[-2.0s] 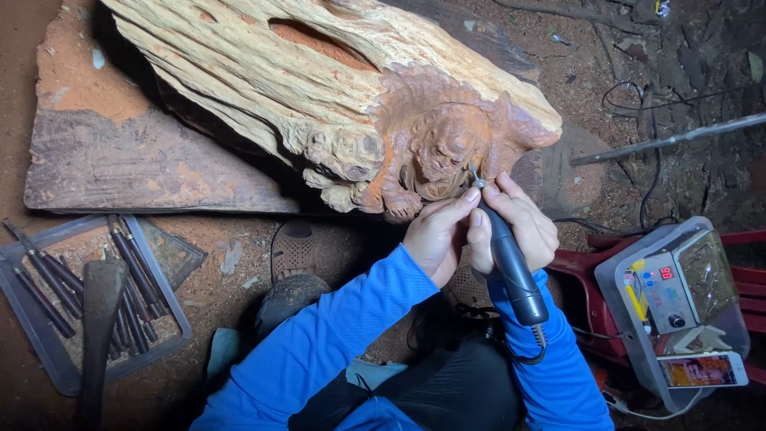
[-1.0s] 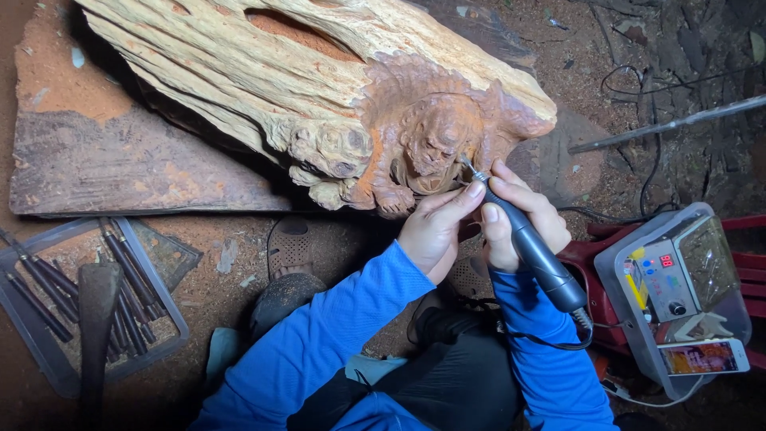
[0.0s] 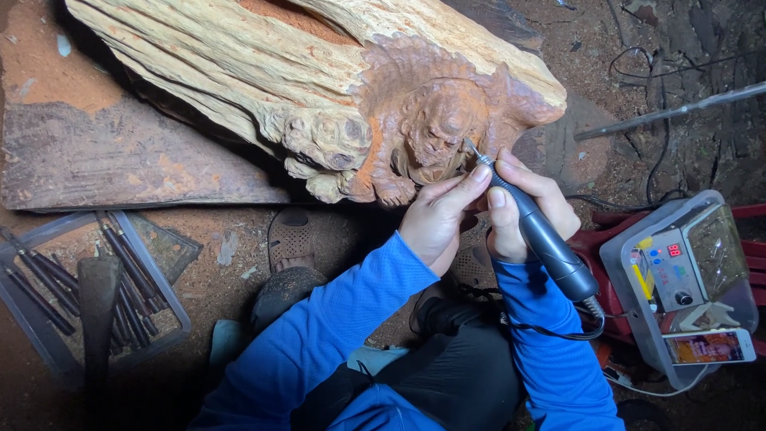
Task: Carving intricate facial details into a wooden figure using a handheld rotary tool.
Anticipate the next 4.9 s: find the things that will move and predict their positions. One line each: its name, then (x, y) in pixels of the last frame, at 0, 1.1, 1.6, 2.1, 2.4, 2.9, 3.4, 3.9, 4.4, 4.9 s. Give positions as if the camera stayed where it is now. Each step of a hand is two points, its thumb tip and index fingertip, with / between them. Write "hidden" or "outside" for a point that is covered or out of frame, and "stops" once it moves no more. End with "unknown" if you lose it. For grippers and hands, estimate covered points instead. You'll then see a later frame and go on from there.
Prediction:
dark handheld rotary carving tool: (539, 232) (535, 235) (537, 236) (540, 235) (540, 232) (540, 235) (541, 233) (522, 242) (521, 233) (517, 235)
right hand: (494, 186)/(504, 166) (486, 190)/(496, 169) (490, 193)/(500, 171) (492, 191)/(502, 169) (491, 188)/(500, 168) (488, 193)/(497, 173) (491, 192)/(500, 169) (483, 193)/(498, 169) (484, 182)/(498, 160) (479, 184)/(494, 162)

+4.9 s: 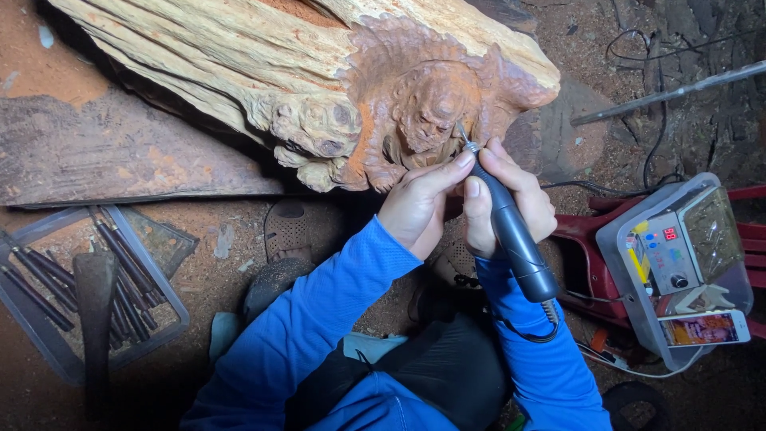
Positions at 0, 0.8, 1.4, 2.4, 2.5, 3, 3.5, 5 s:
left hand: (477, 156)/(485, 170) (472, 158)/(483, 174) (469, 159)/(482, 178) (462, 162)/(478, 172) (462, 162)/(478, 172) (469, 166)/(483, 172) stops
right hand: (471, 175)/(487, 152) (468, 182)/(482, 159) (467, 183)/(480, 163) (465, 184)/(478, 164) (465, 183)/(478, 163) (469, 184)/(483, 163) (470, 185)/(483, 165) (468, 189)/(477, 166)

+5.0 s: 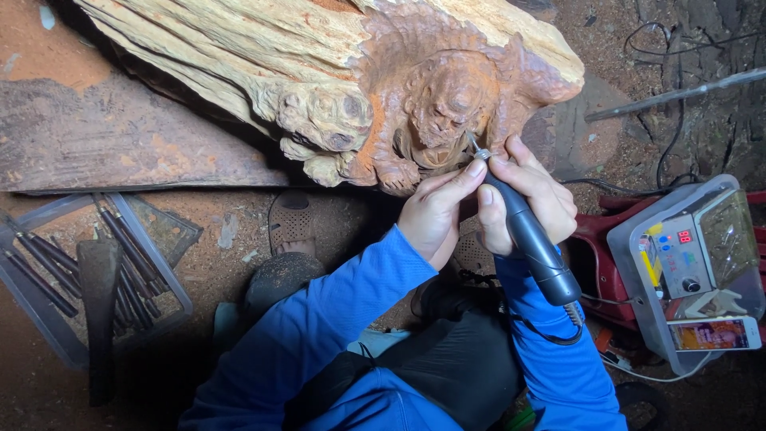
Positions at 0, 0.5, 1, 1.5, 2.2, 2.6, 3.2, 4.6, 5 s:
dark handheld rotary carving tool: (529, 230) (532, 230) (529, 229) (531, 228) (529, 230) (529, 230) (532, 229) (547, 217) (547, 210)
left hand: (483, 165)/(496, 167) (484, 166)/(496, 168) (482, 165)/(494, 166) (487, 163)/(496, 160) (490, 162)/(497, 162) (491, 160)/(499, 165) (493, 153)/(503, 165) (499, 135)/(503, 158) (498, 131)/(503, 156)
right hand: (482, 186)/(492, 162) (485, 184)/(496, 162) (484, 181)/(495, 161) (482, 180)/(495, 158) (482, 180)/(495, 157) (485, 178)/(498, 155) (488, 175)/(501, 151) (500, 153)/(512, 132) (501, 147)/(514, 128)

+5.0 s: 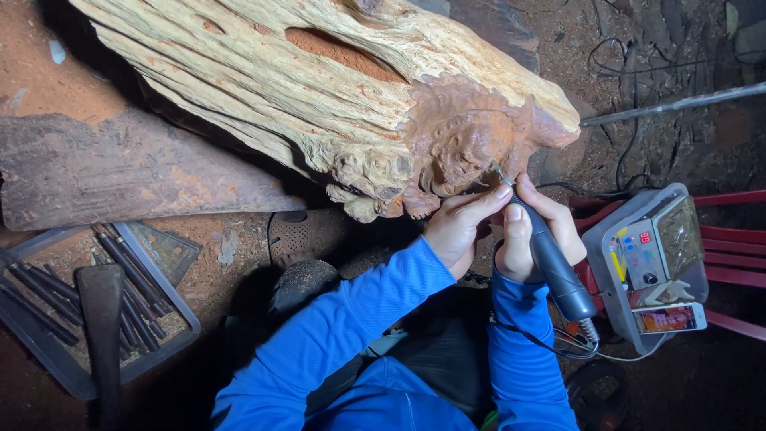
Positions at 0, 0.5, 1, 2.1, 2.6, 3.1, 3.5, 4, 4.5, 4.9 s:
right hand: (516, 202)/(525, 186) (517, 201)/(526, 185) (515, 199)/(526, 185) (510, 201)/(521, 187) (505, 204)/(514, 188) (502, 203)/(509, 188) (500, 201)/(507, 189) (506, 204)/(514, 190) (503, 200)/(513, 186) (502, 195)/(513, 183)

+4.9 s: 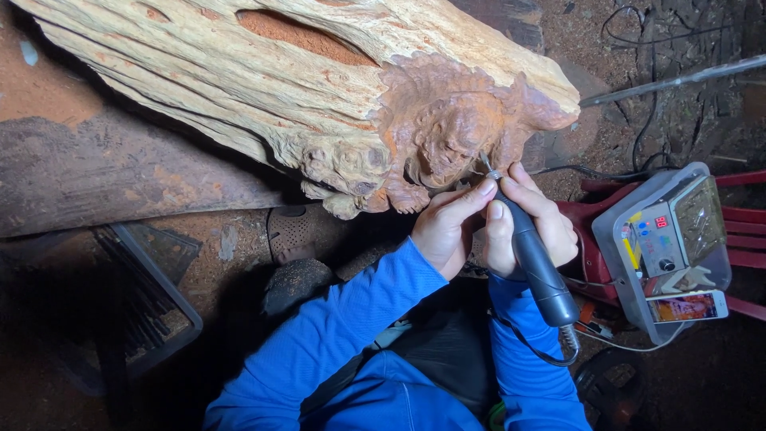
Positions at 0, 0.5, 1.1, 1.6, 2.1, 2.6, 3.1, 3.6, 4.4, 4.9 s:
dark handheld rotary carving tool: (534, 254) (536, 252) (551, 260) (558, 252) (555, 252) (547, 249) (545, 252) (548, 250) (572, 234) (574, 235)
left hand: (493, 184)/(503, 190) (493, 183)/(504, 189) (506, 194)/(512, 204) (513, 186)/(518, 194) (514, 182)/(523, 183) (501, 179)/(511, 180) (503, 179)/(512, 186) (506, 176)/(514, 180) (517, 172)/(527, 169) (518, 172)/(525, 173)
right hand: (493, 194)/(504, 181) (496, 197)/(503, 180) (519, 224)/(523, 190) (528, 214)/(534, 179) (521, 213)/(526, 186) (512, 212)/(516, 189) (513, 210)/(515, 186) (519, 209)/(522, 186) (537, 193)/(540, 165) (540, 193)/(543, 164)

